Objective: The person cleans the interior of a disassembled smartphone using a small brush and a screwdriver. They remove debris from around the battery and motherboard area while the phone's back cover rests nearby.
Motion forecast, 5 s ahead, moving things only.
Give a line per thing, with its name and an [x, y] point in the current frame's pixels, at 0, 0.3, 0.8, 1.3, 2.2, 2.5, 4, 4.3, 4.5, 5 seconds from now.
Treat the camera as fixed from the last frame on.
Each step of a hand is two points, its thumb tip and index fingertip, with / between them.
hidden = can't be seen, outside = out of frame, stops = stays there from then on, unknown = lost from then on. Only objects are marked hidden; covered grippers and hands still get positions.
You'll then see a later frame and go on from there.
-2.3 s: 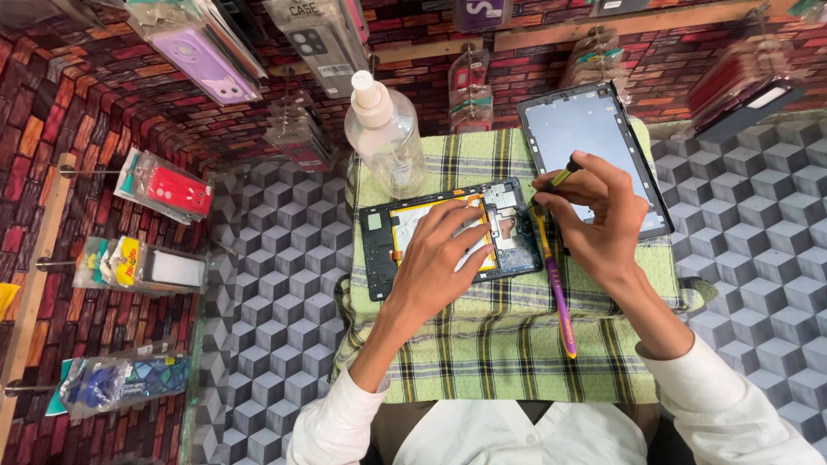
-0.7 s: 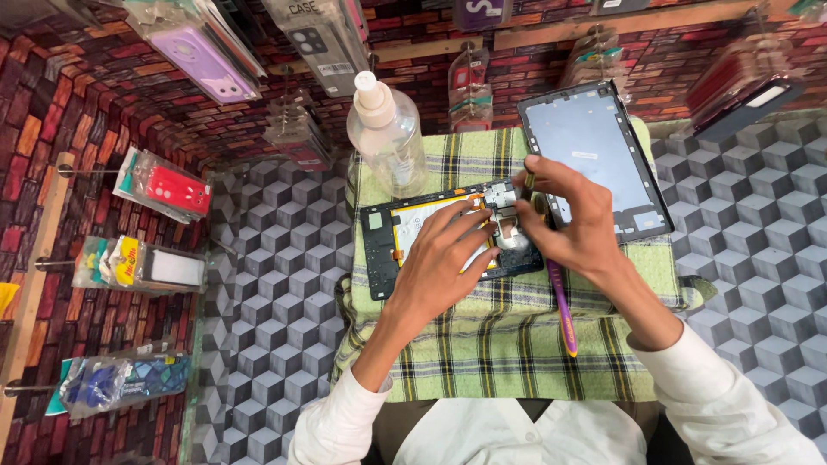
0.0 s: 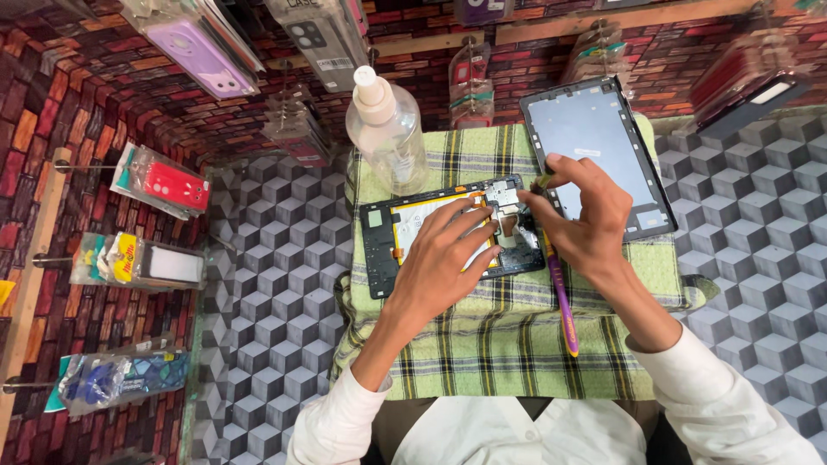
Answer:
black and green precision screwdriver: [540, 183] [533, 183] [534, 183] [535, 181] [526, 188] [538, 183] [592, 159] [642, 171] [662, 175] [659, 182]
left hand: [494, 251]/[493, 226] [492, 249]/[492, 226] [490, 242]/[484, 200] [490, 243]/[488, 210] [487, 244]/[487, 212] [489, 243]/[486, 218] [498, 255]/[497, 238] [500, 254]/[497, 236] [500, 251]/[503, 226] [499, 252]/[503, 227]
right hand: [520, 191]/[549, 151] [536, 202]/[539, 160] [522, 199]/[539, 158] [520, 199]/[542, 159] [524, 204]/[535, 165] [531, 206]/[559, 157] [563, 174]/[635, 133] [611, 183]/[691, 148] [634, 186]/[716, 153] [633, 190]/[714, 161]

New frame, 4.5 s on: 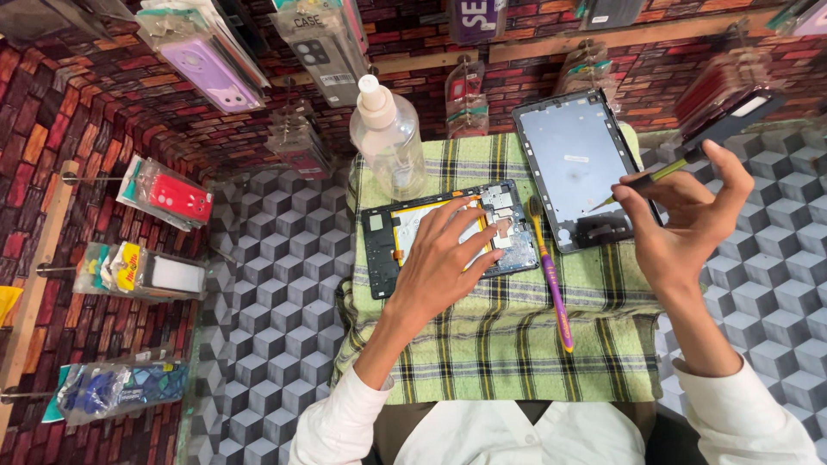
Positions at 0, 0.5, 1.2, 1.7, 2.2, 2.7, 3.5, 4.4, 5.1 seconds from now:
black and green precision screwdriver: [651, 178] [649, 186] [647, 187] [658, 183] [645, 182] [642, 186] [582, 222] [572, 225] [547, 246]
right hand: [625, 190]/[701, 156] [624, 193]/[700, 164] [625, 198]/[699, 167] [634, 193]/[712, 164] [624, 194]/[694, 163] [618, 194]/[688, 165] [565, 241]/[618, 194] [558, 241]/[602, 191] [532, 261]/[560, 232]

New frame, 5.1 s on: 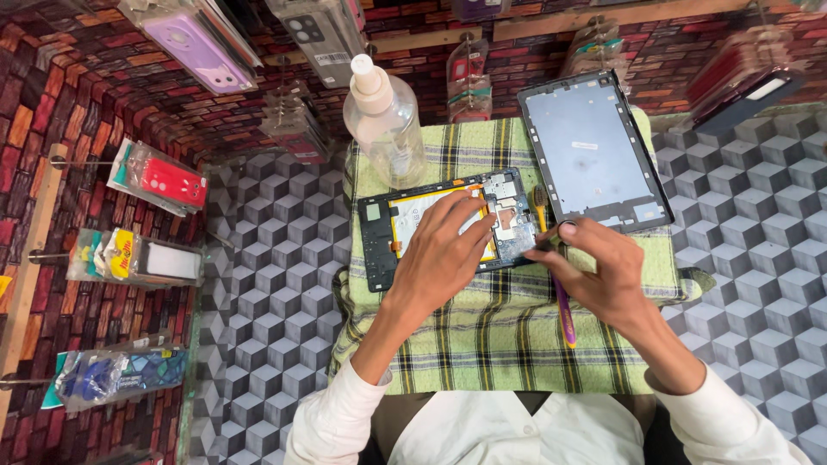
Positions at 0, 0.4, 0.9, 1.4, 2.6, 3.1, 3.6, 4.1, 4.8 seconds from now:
right hand: [535, 253]/[565, 223] [547, 254]/[560, 220] [552, 254]/[567, 215] [541, 249]/[554, 210] [538, 256]/[545, 223] [530, 251]/[561, 215] [553, 255]/[589, 217] [550, 257]/[583, 214] [526, 253]/[560, 217]

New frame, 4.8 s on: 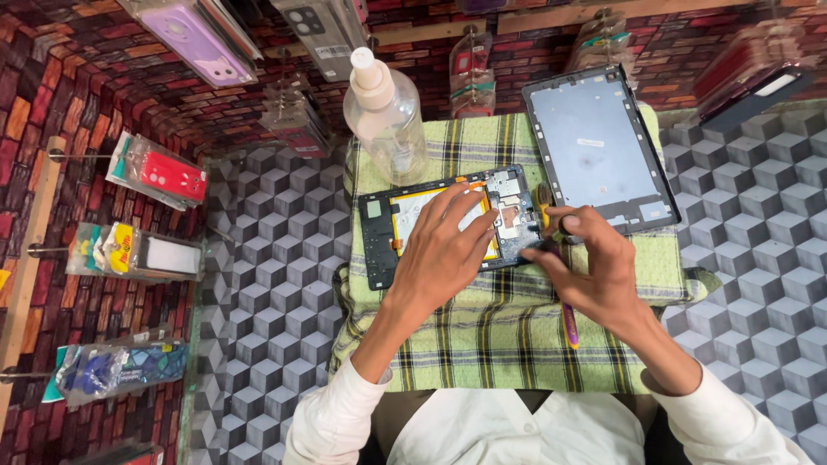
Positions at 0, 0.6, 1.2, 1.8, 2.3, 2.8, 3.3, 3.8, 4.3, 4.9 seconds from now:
black and green precision screwdriver: [554, 238] [565, 234] [574, 226] [661, 167] [640, 171] [644, 171] [656, 169] [653, 169] [661, 167] [627, 155]
right hand: [530, 249]/[566, 213] [548, 249]/[585, 216] [545, 243]/[603, 201] [623, 183]/[719, 138] [610, 186]/[684, 145] [620, 182]/[696, 148] [632, 180]/[707, 148] [628, 177]/[704, 145] [631, 180]/[715, 144] [597, 170]/[677, 126]

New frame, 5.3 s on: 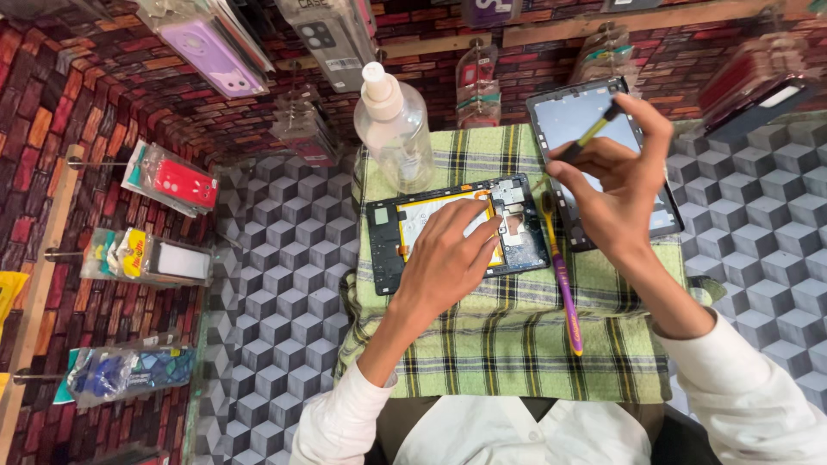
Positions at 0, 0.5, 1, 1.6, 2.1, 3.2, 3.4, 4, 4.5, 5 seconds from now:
black and green precision screwdriver: [580, 143] [658, 177] [604, 152] [546, 128] [545, 130] [536, 143] [540, 139] stops
right hand: [554, 163]/[616, 108] [630, 188]/[711, 148] [578, 171]/[645, 113] [526, 150]/[569, 83] [526, 150]/[568, 87] [521, 164]/[560, 102] [523, 161]/[566, 95] stops

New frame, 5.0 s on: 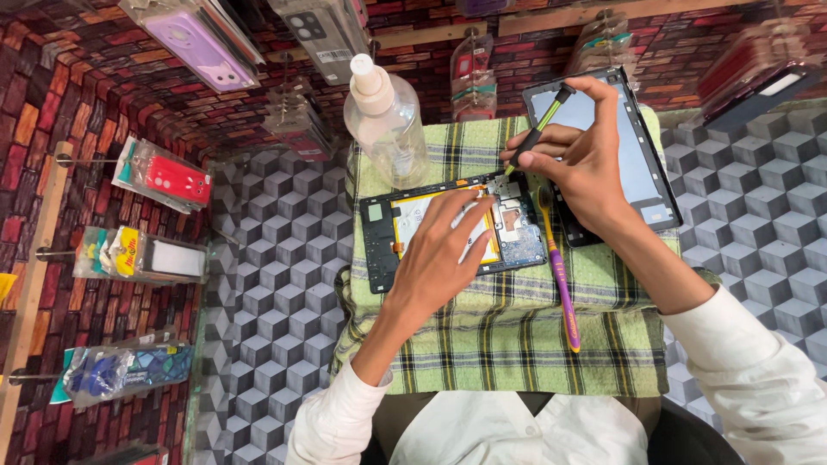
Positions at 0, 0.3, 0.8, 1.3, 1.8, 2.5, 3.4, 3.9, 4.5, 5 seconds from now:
left hand: [487, 235]/[487, 201] [487, 221]/[481, 192] [505, 198]/[499, 188] [502, 195]/[497, 186] [500, 197]/[495, 188] [496, 196]/[492, 186] [497, 197]/[491, 186] [495, 198]/[485, 169] [481, 181]/[469, 154] [479, 180]/[464, 151]
right hand: [523, 156]/[565, 87] [525, 154]/[571, 83] [531, 149]/[579, 80] [530, 149]/[577, 80] [530, 150]/[579, 79] [530, 150]/[581, 84] [527, 152]/[579, 89] [529, 150]/[582, 88] [523, 158]/[557, 101] [521, 159]/[550, 104]

